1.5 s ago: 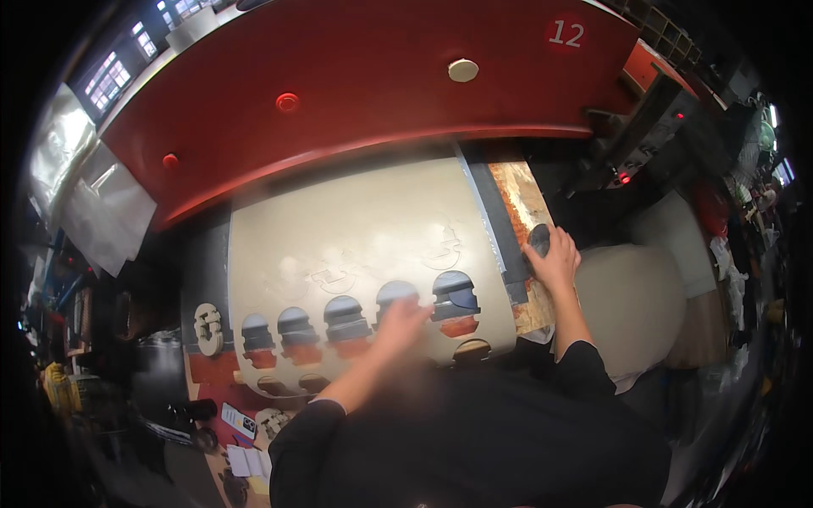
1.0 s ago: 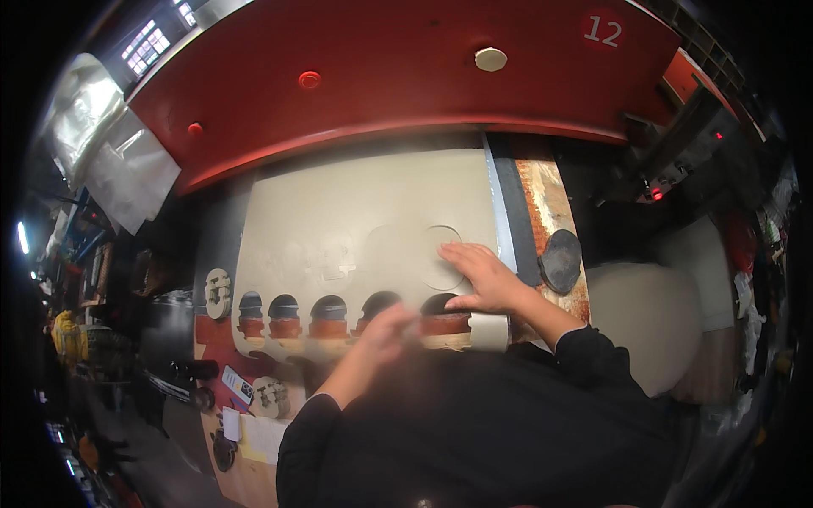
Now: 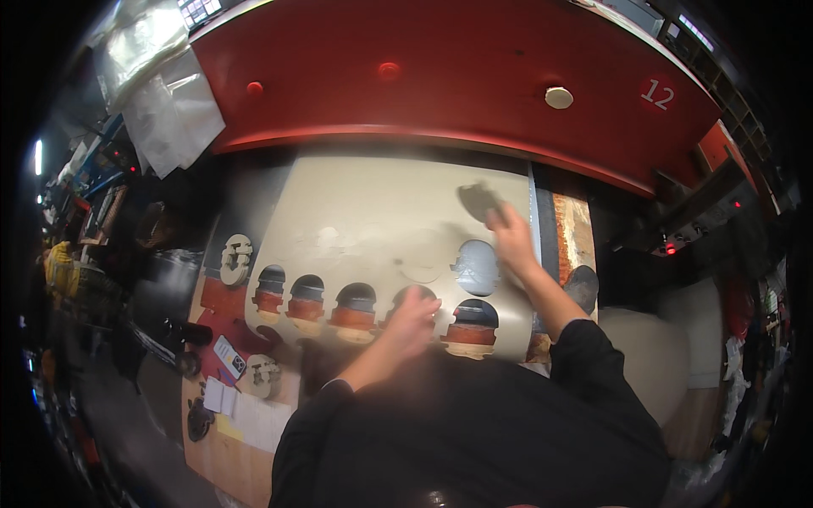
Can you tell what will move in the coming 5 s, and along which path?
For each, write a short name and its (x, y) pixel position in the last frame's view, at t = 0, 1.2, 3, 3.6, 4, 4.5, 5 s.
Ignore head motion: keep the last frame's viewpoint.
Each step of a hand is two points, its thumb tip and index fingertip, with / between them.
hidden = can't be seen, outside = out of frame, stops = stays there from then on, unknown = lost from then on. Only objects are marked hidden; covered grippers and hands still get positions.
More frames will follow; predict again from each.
large beige sheet with cutouts: (394, 248) (372, 245) (381, 225) (378, 213) (389, 240) (396, 214) (396, 214)
bunch of beige oval cut pieces: (480, 203) (389, 193) (280, 192) (286, 197) (341, 175) (383, 241) (384, 236)
left hand: (435, 302)/(429, 286) (371, 288)/(368, 289) (301, 274)/(298, 267) (291, 266)/(295, 255) (297, 276)/(281, 263) (384, 254)/(376, 234) (372, 241)/(368, 231)
right hand: (489, 218)/(484, 202) (416, 207)/(413, 189) (318, 195)/(314, 179) (320, 208)/(316, 194) (367, 180)/(369, 173) (397, 248)/(402, 211) (394, 247)/(410, 215)

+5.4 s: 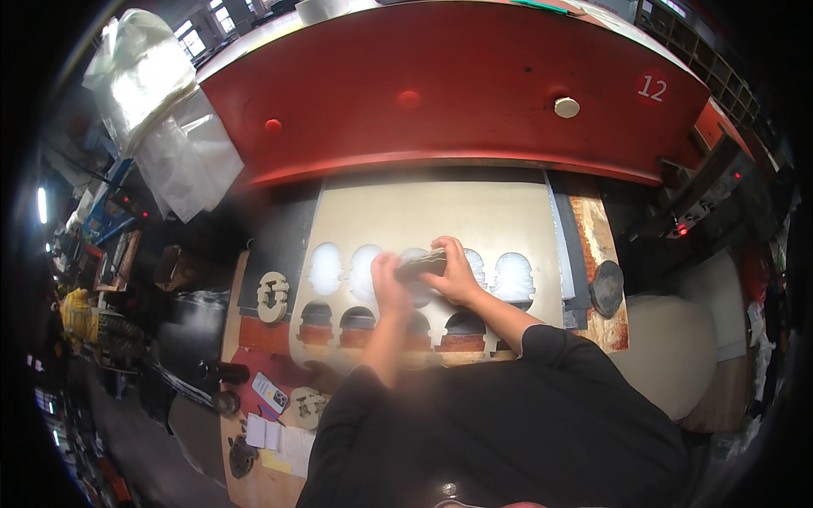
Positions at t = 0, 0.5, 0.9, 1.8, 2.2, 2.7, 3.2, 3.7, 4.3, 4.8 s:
bunch of beige oval cut pieces: (420, 263) (422, 265) (419, 257) (422, 269) (426, 270) (414, 271) (413, 278) (415, 267) stops
left hand: (387, 258)/(391, 257) (393, 253)/(402, 254) (416, 262)/(401, 249) (420, 274)/(410, 272) (421, 275)/(409, 270) (415, 274)/(402, 271) (407, 273)/(399, 264) (410, 277)/(399, 264) (407, 275)/(398, 266) (402, 274)/(393, 263)
right hand: (425, 274)/(435, 238) (434, 271)/(435, 250) (435, 266)/(431, 256) (431, 270)/(443, 269) (428, 273)/(440, 270) (422, 275)/(438, 277) (423, 281)/(429, 275) (426, 278)/(434, 274) (423, 281)/(437, 274) (414, 284)/(427, 275)

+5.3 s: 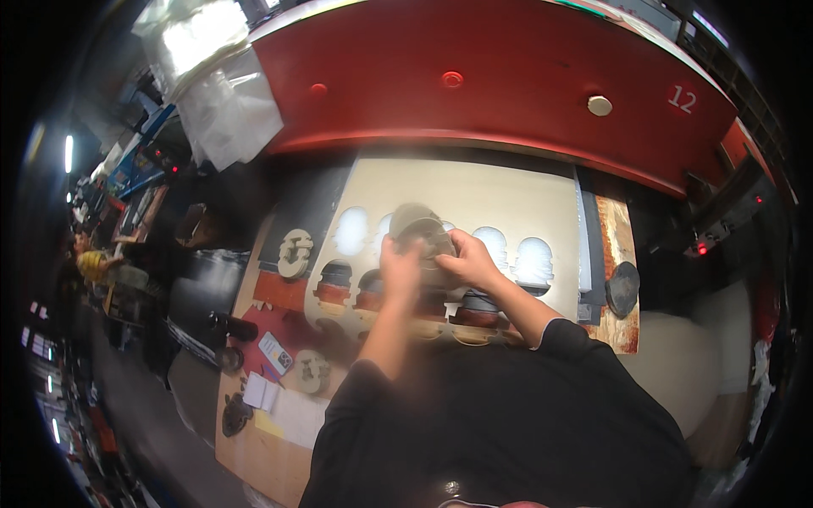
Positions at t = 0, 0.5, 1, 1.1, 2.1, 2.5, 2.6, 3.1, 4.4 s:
bunch of beige oval cut pieces: (420, 237) (420, 245) (422, 239) (424, 240) (359, 258) (341, 268) (345, 276) (372, 269) (464, 251)
left hand: (417, 241)/(402, 230) (427, 255)/(405, 235) (419, 252)/(403, 238) (419, 252)/(405, 238) (368, 290)/(345, 279) (346, 301)/(323, 291) (353, 300)/(328, 292) (385, 270)/(364, 251) (452, 231)/(464, 239)
right hand: (439, 257)/(436, 245) (435, 258)/(430, 248) (433, 264)/(435, 260) (431, 262)/(435, 259) (377, 272)/(375, 273) (360, 287)/(359, 277) (366, 288)/(362, 275) (393, 262)/(389, 248) (497, 230)/(496, 226)

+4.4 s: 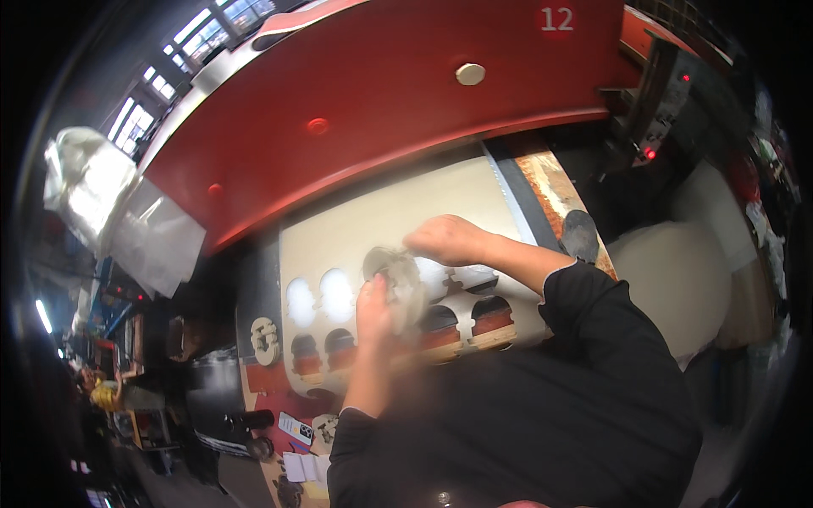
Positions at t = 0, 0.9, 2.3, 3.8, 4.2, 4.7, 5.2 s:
bunch of beige oval cut pieces: (395, 286) (438, 287) (405, 304) (267, 330) (272, 334) stops
left hand: (376, 273)/(392, 273) (429, 269)/(436, 271) (379, 295)/(390, 293) (251, 360)/(255, 359) (290, 350)/(259, 347) (291, 341)/(260, 345) (281, 345)/(266, 346)
right hand: (418, 252)/(415, 249) (465, 266)/(466, 260) (585, 227)/(583, 218) (265, 352)/(274, 336) (276, 321)/(278, 309) (287, 327)/(290, 319) (284, 319)/(287, 307)

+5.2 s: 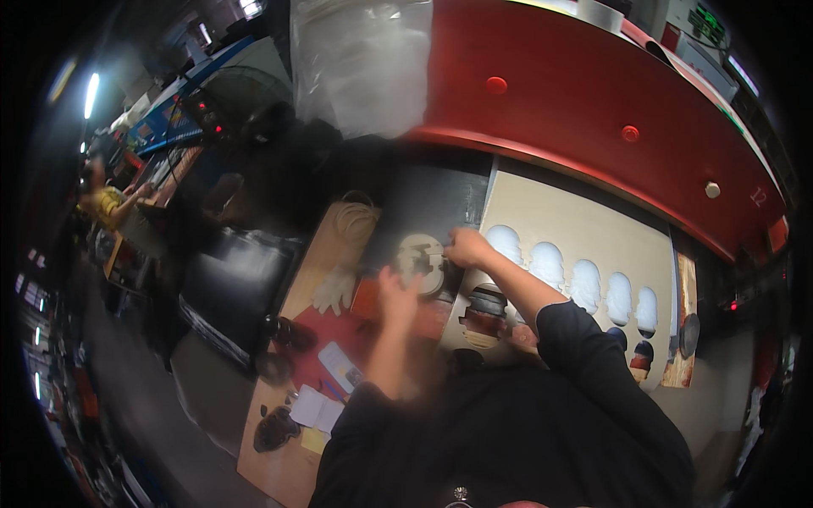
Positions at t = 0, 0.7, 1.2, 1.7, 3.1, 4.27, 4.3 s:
bunch of beige oval cut pieces: (420, 262) (435, 259) (432, 253) (411, 254) (374, 364) (391, 391) (393, 391)
stack of beige notched oval pieces: (420, 267) (433, 265) (431, 258) (410, 259) (373, 369) (391, 394) (393, 394)
left hand: (419, 277)/(389, 267) (440, 275)/(419, 262) (427, 278)/(413, 251) (403, 274)/(387, 251) (364, 374)/(355, 365) (393, 399)/(373, 392) (391, 394)/(371, 385)
right hand: (445, 253)/(448, 243) (445, 250)/(418, 224) (445, 262)/(429, 236) (429, 257)/(419, 233) (373, 361)/(382, 339) (481, 326)/(468, 319) (504, 318)/(492, 310)

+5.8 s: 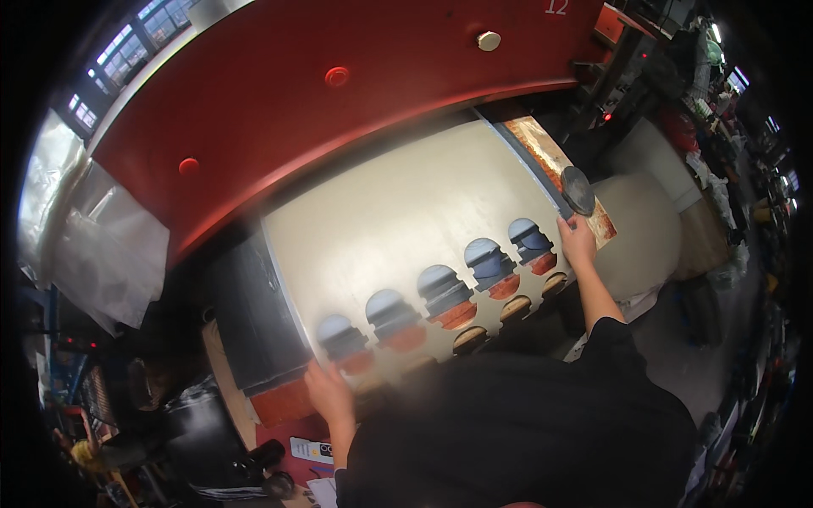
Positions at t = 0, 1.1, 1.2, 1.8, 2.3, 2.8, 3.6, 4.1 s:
dark oval cutting die: (577, 190) (569, 179) (571, 181) (345, 252) (308, 275) (311, 271) (301, 240) hidden
large beige sheet with cutouts: (419, 248) (427, 231) (429, 228) (412, 228) (412, 228) (412, 228) (408, 237) (397, 201)
sliding press board with dark mat: (400, 260) (400, 260) (400, 260) (400, 260) (400, 260) (400, 260) (392, 250) (369, 212)
left hand: (331, 365)/(314, 358) (322, 348)/(299, 345) (322, 348)/(303, 344) (349, 346)/(323, 329) (354, 345)/(326, 327) (354, 346)/(326, 329) (323, 321)/(298, 319) (298, 247)/(274, 245)
right hand: (560, 219)/(570, 224) (558, 194)/(581, 171) (561, 187)/(585, 174) (354, 273)/(347, 218) (317, 295)/(295, 260) (312, 293)/(305, 253) (436, 274)/(432, 262) (487, 57)/(490, 65)

